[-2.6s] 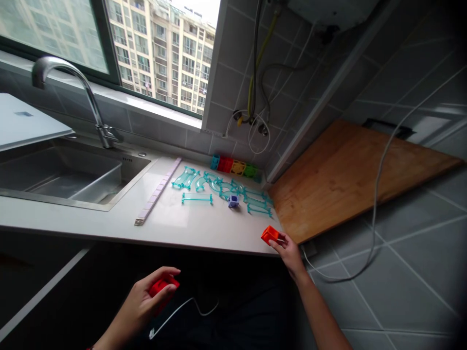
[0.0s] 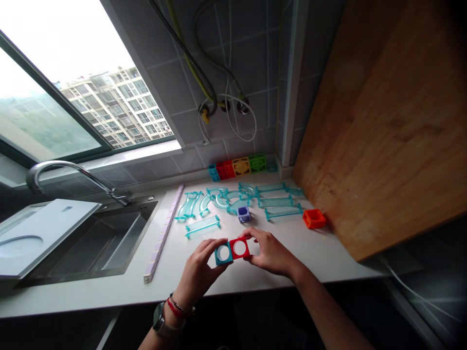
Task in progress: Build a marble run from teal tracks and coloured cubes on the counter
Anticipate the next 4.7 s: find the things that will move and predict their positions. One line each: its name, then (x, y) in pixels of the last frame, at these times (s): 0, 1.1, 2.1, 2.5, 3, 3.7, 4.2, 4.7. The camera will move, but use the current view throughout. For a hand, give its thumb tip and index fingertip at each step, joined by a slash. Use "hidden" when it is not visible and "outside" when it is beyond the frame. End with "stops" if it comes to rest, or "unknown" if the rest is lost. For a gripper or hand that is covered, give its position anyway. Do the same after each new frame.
red cube: (239, 248) (261, 231) (269, 226) stops
teal cube: (223, 254) (189, 215) (194, 219) stops
orange cube: (228, 166) (228, 166) (228, 166) (228, 166) (228, 166) (228, 166) (221, 163) (214, 160)
red cube: (222, 175) (222, 175) (222, 175) (222, 175) hidden hidden hidden (209, 174)
teal cube: (215, 177) (215, 177) (215, 177) (215, 177) (215, 177) (215, 177) (209, 178) (202, 179)
left hand: (227, 260)/(228, 241) (195, 218)/(192, 208) (198, 226)/(196, 213) (212, 210)/(213, 205) (223, 168)/(223, 162) (226, 170)/(225, 164) (226, 168)/(225, 162) (217, 163)/(211, 160)
right hand: (246, 259)/(241, 240) (263, 242)/(262, 224) (274, 233)/(268, 215) (252, 237)/(248, 236) (239, 252)/(236, 251) stops

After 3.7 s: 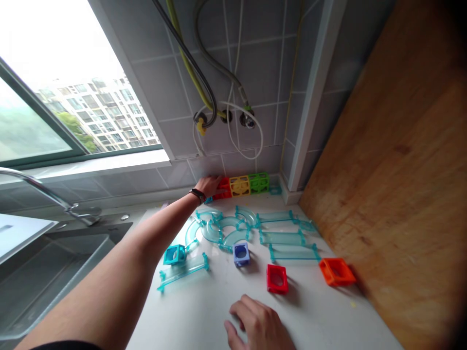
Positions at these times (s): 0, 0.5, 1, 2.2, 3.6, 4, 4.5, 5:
orange cube: (225, 184) (217, 181) (208, 178) (235, 321) (306, 275) stops
red cube: hidden hidden hidden (212, 330) (222, 318) (241, 342) (254, 328) (276, 305)
red cube: hidden hidden (202, 194) hidden outside outside outside outside
teal cube: hidden hidden hidden hidden (195, 336) (214, 349) (219, 348) outside
teal cube: (209, 200) (201, 200) (193, 200) hidden (201, 341) outside outside outside
left hand: (222, 188)/(222, 181) (223, 187)/(222, 179) (212, 182)/(205, 177) outside/(226, 305) (216, 338)/(206, 293) outside/(220, 291) outside/(223, 302) outside/(213, 306)
right hand: (235, 324)/(233, 324) (235, 324)/(232, 323) (235, 323)/(233, 322) outside/(239, 295) (290, 324)/(281, 288) outside/(243, 310) (258, 335)/(253, 296) (290, 302)/(270, 288)

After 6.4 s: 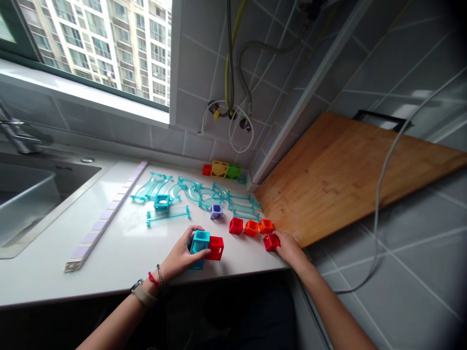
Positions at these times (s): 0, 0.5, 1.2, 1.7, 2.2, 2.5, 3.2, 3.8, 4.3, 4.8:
red cube: (236, 226) (236, 226) (236, 226) (236, 226) (235, 226) (235, 226) (270, 223) (274, 237) stops
orange cube: (251, 228) (251, 228) (251, 228) (251, 225) (194, 227) stops
red cube: (271, 242) (274, 231) (256, 223) (261, 219) (198, 217) stops
red cube: (215, 248) (212, 250) (211, 250) (212, 251) (214, 257) (214, 255) (216, 253) (217, 253) (218, 252) (236, 247)
left hand: (210, 249)/(204, 234) (209, 250)/(203, 235) (209, 251)/(203, 235) (209, 252)/(204, 235) (210, 259)/(206, 238) (211, 257)/(206, 239) (212, 255)/(207, 237) (212, 254)/(206, 236) (213, 253)/(207, 235) (212, 250)/(205, 232)
right hand: (281, 247)/(270, 236) (280, 240)/(276, 229) (255, 233)/(252, 218) (254, 230)/(257, 213) (200, 231)/(197, 208) (234, 230)/(232, 216) (270, 230)/(267, 213) (242, 250)/(238, 249) (234, 250)/(230, 248) (237, 247)/(232, 237)

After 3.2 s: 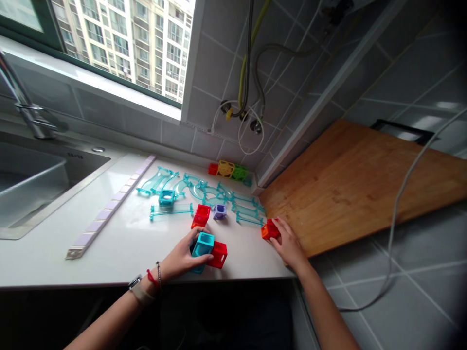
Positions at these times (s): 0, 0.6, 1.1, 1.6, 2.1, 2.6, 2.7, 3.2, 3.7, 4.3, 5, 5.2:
red cube: (273, 228) (272, 242) stops
red cube: (217, 255) (217, 253) (217, 252) (234, 249) (231, 248) (227, 211) (222, 206) stops
teal cube: (204, 244) (204, 243) (204, 243) (202, 238) (202, 238) (202, 239) (202, 240) (203, 242) (213, 244) (214, 242) (198, 244) (194, 239)
teal cube: (198, 265) (197, 265) (195, 263) (194, 258) (192, 256) (192, 258) (193, 258) (191, 262) (189, 264) (132, 205) (150, 240) (151, 240)
left hand: (212, 255)/(209, 237) (213, 254)/(208, 235) (214, 254)/(209, 235) (213, 250)/(208, 231) (210, 242)/(208, 228) (209, 244)/(207, 230) (209, 244)/(208, 231) (206, 241)/(207, 225) (212, 258)/(205, 227) (144, 187)/(142, 195) (172, 237)/(169, 232) (172, 238)/(169, 233)
right hand: (273, 235)/(271, 218) (243, 254)/(239, 252) (235, 253)/(231, 250) (239, 250)/(234, 239) (234, 255)/(237, 242) (227, 215)/(233, 204) (222, 214)/(234, 201) (221, 234)/(215, 229) (221, 239)/(214, 232) (222, 239)/(216, 234) (203, 251)/(207, 233) (197, 248)/(201, 237)

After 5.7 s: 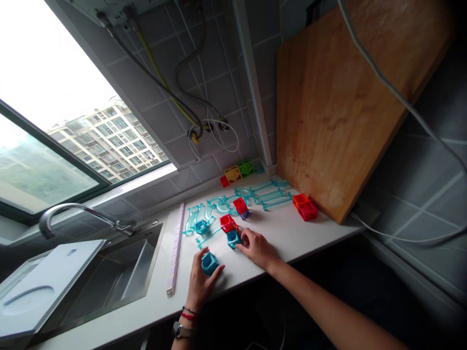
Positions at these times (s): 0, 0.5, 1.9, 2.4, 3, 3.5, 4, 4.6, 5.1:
teal cube: (209, 263) (269, 221) (299, 194) stops
orange cube: (225, 181) (225, 181) (225, 181) (227, 183) (216, 187) (223, 184) (234, 178) (220, 185) (194, 222)
yellow funnel block: (233, 174) (233, 174) (234, 173) (235, 174) (227, 178) (252, 200) (259, 185) (260, 184) (258, 188)
green funnel block: (246, 169) (246, 169) (246, 166) (245, 165) (245, 168) (277, 200) (293, 194) (287, 199) (283, 202)
left hand: (218, 264)/(209, 252) (277, 227)/(270, 206) (236, 171)/(233, 167) (239, 169)/(235, 165) (236, 177)/(231, 167) (263, 208)/(265, 191) (239, 187)/(241, 165) (228, 191)/(225, 179) (198, 224)/(197, 220)

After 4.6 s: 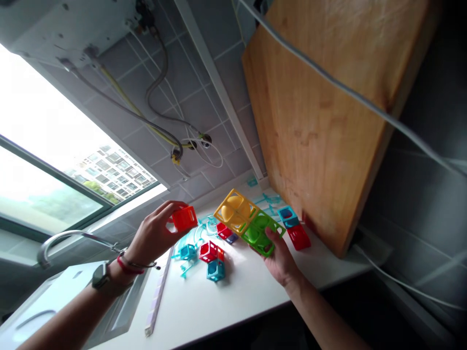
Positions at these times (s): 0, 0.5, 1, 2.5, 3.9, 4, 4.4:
orange cube: (185, 219) (176, 251) (180, 250) (177, 255) stops
yellow funnel block: (236, 212) (236, 215) (237, 213) (183, 315) (168, 303) stops
green funnel block: (263, 233) (262, 235) (262, 234) (254, 267) (217, 344) (216, 347) (216, 340)
green cube section: hidden hidden hidden hidden (249, 332) (252, 320) (242, 293)
left hand: (193, 227)/(190, 212) (179, 254)/(179, 248) (185, 258)/(182, 239) (180, 317)/(183, 299) (210, 327)/(228, 315) (212, 340)/(228, 318) (214, 339)/(228, 316)
right hand: (267, 227)/(262, 222) (264, 230)/(263, 224) (265, 229)/(263, 223) (252, 263)/(256, 251) (249, 305)/(244, 305) (252, 299)/(248, 297) (232, 283)/(240, 271)

